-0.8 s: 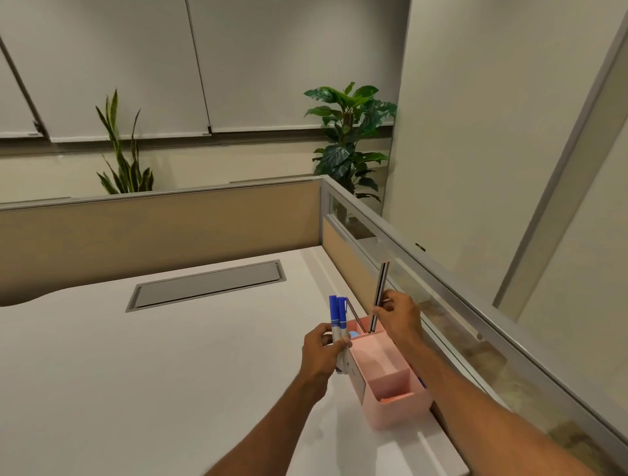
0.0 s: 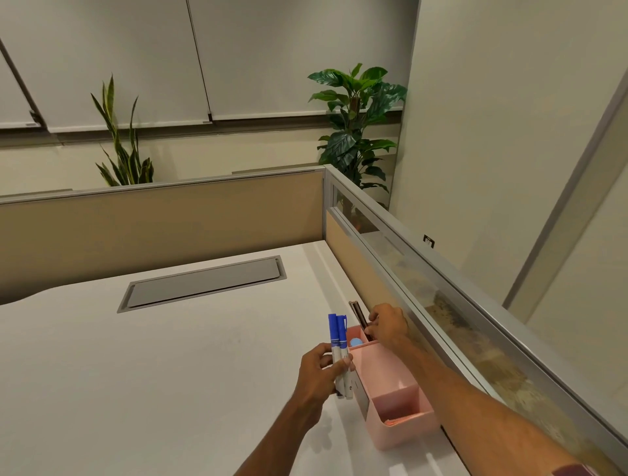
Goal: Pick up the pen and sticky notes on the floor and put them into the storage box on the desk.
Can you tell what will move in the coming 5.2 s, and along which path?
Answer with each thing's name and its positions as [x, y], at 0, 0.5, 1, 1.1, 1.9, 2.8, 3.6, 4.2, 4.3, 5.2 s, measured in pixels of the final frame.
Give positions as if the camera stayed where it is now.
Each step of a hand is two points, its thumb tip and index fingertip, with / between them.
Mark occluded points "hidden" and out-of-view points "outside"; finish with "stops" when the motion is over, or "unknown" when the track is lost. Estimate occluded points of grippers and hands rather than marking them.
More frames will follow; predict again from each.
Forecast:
pair of blue-capped white markers: [341, 355] [366, 365] [403, 357] [421, 352] [425, 375] [441, 403] stops
left hand: [351, 355]/[343, 346] [374, 369]/[374, 358] [386, 371]/[374, 343] [376, 375]/[370, 351] [368, 396]/[376, 374] outside/[246, 417] outside outside outside outside
right hand: [367, 326]/[372, 319] [361, 331]/[351, 322] [405, 331]/[398, 324] [416, 332]/[410, 324] [429, 369]/[421, 377] [284, 430]/[308, 389] outside outside outside outside

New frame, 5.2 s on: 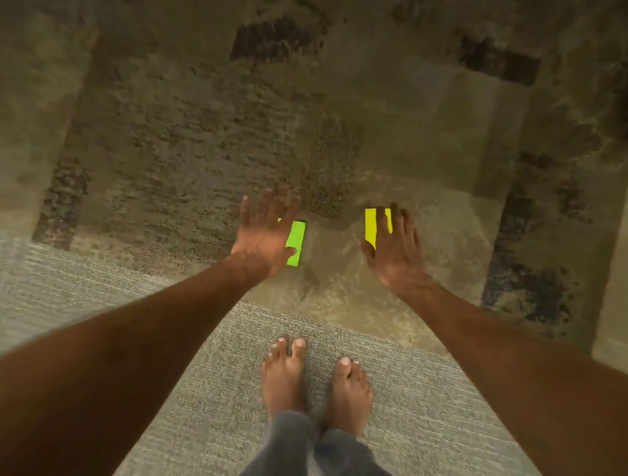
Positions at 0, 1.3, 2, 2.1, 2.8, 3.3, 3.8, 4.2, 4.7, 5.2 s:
yellow sticky note pad: [377, 227] [369, 232] outside hidden hidden hidden hidden hidden hidden hidden
left hand: [295, 246]/[296, 195] [291, 239]/[289, 226] unknown
right hand: [364, 238]/[383, 205] [368, 237]/[383, 202] outside unknown

